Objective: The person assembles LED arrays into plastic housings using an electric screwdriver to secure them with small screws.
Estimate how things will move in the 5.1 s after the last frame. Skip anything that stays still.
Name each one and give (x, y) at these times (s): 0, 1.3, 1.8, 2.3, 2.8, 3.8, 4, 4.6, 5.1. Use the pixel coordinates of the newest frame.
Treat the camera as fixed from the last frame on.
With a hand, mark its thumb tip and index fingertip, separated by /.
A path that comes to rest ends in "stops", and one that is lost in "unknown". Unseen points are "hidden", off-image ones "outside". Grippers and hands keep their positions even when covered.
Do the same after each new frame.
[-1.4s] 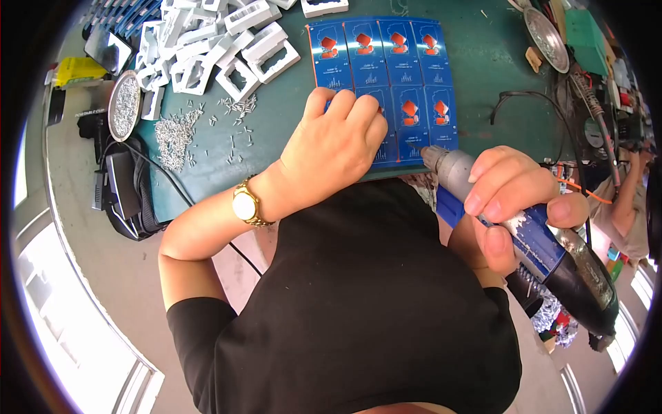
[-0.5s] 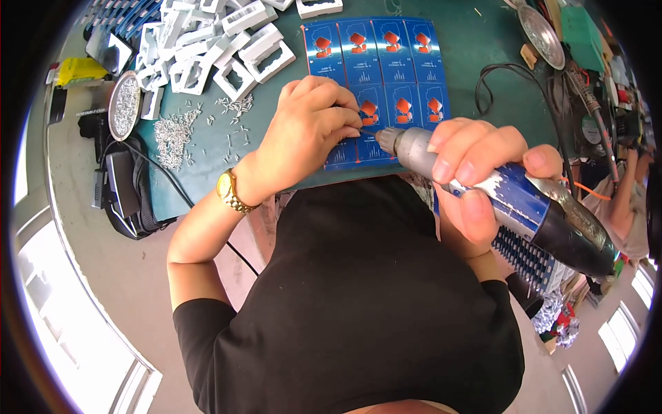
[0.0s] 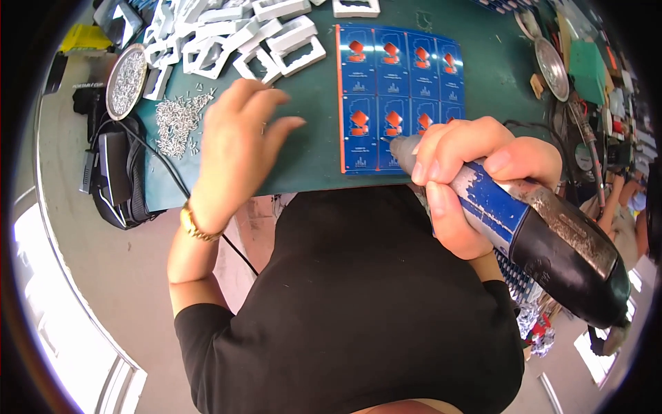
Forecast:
blue and black electric screwdriver: (496, 210) (519, 266) (519, 258) (521, 236) (517, 218) (477, 189) (469, 180) (534, 195) (537, 183)
left hand: (292, 125)/(282, 103) (357, 140)/(371, 133) (359, 137)/(372, 131) (365, 135)/(371, 127) (361, 140)/(370, 131) (267, 123)/(259, 116) (266, 120)/(259, 120) (313, 91)/(320, 79) (346, 92)/(346, 82)
right hand: (436, 197)/(502, 166) (476, 284)/(528, 283) (475, 276)/(532, 269) (490, 248)/(554, 225) (488, 227)/(555, 193) (427, 188)/(490, 135) (414, 176)/(480, 113) (492, 219)/(578, 173) (500, 215)/(576, 158)

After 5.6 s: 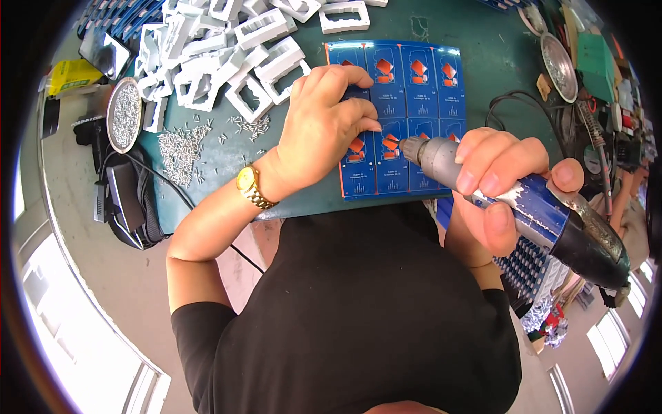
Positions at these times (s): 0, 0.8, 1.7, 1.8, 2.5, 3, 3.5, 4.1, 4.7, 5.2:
blue and black electric screwdriver: (528, 207) (508, 190) (470, 159) (460, 157) (520, 153) (545, 139) (526, 95) (462, 46) (490, 13) (560, 13)
left hand: (369, 128)/(367, 117) (359, 125)/(363, 116) (329, 131)/(327, 122) (332, 134)/(329, 122) (349, 83)/(361, 76) (361, 82)/(365, 74) (360, 87)/(361, 80) (253, 127)/(241, 122) (246, 127)/(237, 118) (235, 125)/(231, 118)
right hand: (486, 221)/(578, 171) (478, 189)/(567, 134) (422, 157)/(486, 78) (410, 160)/(467, 78) (484, 149)/(547, 76) (494, 112)/(570, 65) (465, 85)/(514, 17) (372, 62)/outside (441, 54)/outside unknown

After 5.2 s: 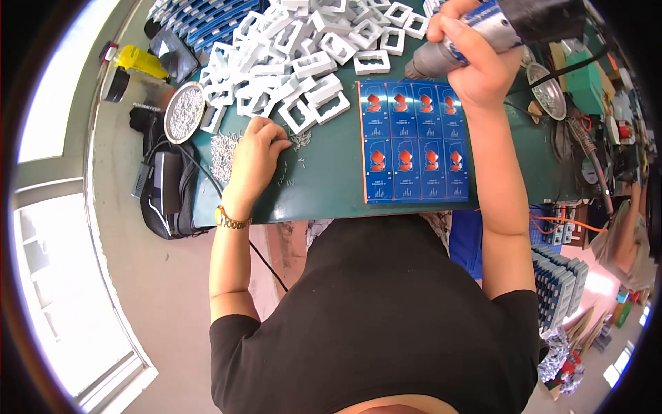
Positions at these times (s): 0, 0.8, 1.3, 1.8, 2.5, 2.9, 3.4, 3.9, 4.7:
blue and black electric screwdriver: (494, 28) outside outside outside (407, 6) (398, 9) (366, 20) (440, 21) (446, 13)
left hand: (280, 142)/(278, 135) (358, 86)/(363, 82) (366, 88)/(373, 83) (373, 93)/(376, 87) (372, 88)/(371, 85) (373, 88)/(368, 87) (318, 121)/(309, 108) (299, 152)/(295, 145) (293, 148)/(293, 144)
right hand: (452, 16)/outside (393, 0)/outside outside (377, 17)/outside (374, 21)/outside (369, 24)/outside (355, 56)/(351, 19) (426, 31)/outside (421, 2)/outside

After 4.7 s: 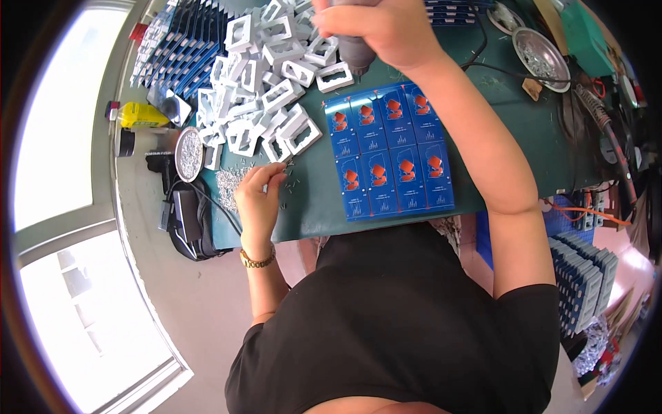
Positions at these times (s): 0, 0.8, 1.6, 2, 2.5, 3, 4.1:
blue and black electric screwdriver: (352, 12) (321, 3) (330, 18) (322, 29) (331, 23) (318, 36) outside
left hand: (281, 174)/(280, 170) (347, 98)/(345, 96) (346, 103)/(345, 101) (345, 101)/(345, 97) (348, 102)/(346, 100) (346, 102)/(343, 102) (316, 103)/(323, 97)
right hand: (315, 16)/outside (303, 21)/outside (303, 43)/(300, 6) (300, 60)/(284, 29) (307, 49)/(303, 17) (303, 72)/(279, 40) (350, 29)/outside

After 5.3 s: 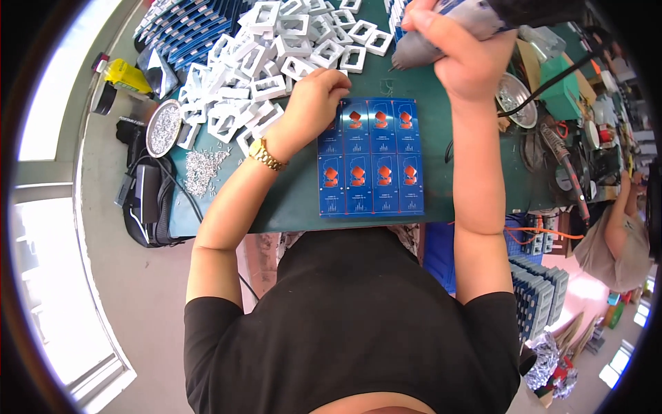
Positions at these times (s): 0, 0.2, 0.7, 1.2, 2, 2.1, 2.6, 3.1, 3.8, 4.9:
blue and black electric screwdriver: (481, 16) (434, 36) (452, 65) (449, 71) (404, 36) (398, 37) (413, 35) (471, 68) (472, 76) (470, 74)
left hand: (342, 90)/(344, 84) (360, 98)/(360, 94) (365, 105)/(364, 100) (363, 106)/(364, 100) (265, 150)/(259, 133) (249, 169)/(242, 159) (243, 166)/(241, 163) (353, 92)/(355, 88) (368, 104)/(364, 102) (366, 99)/(365, 99)
right hand: (427, 14)/outside (400, 52)/(421, 8) (405, 62)/(431, 34) (407, 73)/(432, 39) (364, 60)/(375, 21) (361, 63)/(368, 23) (395, 58)/(388, 11) (439, 64)/(463, 33) (437, 68)/(463, 42) (427, 64)/(464, 36)

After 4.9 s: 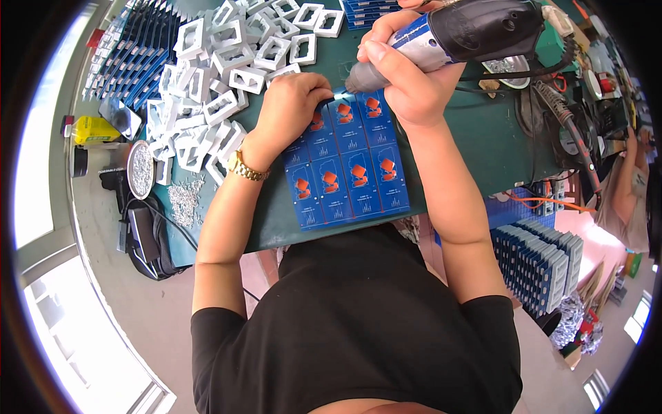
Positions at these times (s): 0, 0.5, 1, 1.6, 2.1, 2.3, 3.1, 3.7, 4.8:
blue and black electric screwdriver: (429, 43) (422, 51) (406, 60) (418, 67) (364, 33) (335, 18) (479, 31) (512, 64) (486, 63)
left hand: (325, 92)/(324, 91) (324, 97)/(325, 93) (323, 96)/(323, 90) (328, 99)/(330, 96) (311, 118)/(314, 96) (246, 171)/(238, 150) (231, 193)/(226, 192) (369, 76)/(369, 69) (374, 88)/(374, 83)
right hand: (368, 45)/outside (365, 50)/(404, 5) (348, 64)/(379, 22) (362, 70)/(394, 20) (310, 61)/(317, 16) (292, 59)/(293, 15) (425, 23)/outside (479, 42)/(511, 28) (438, 46)/(475, 23)

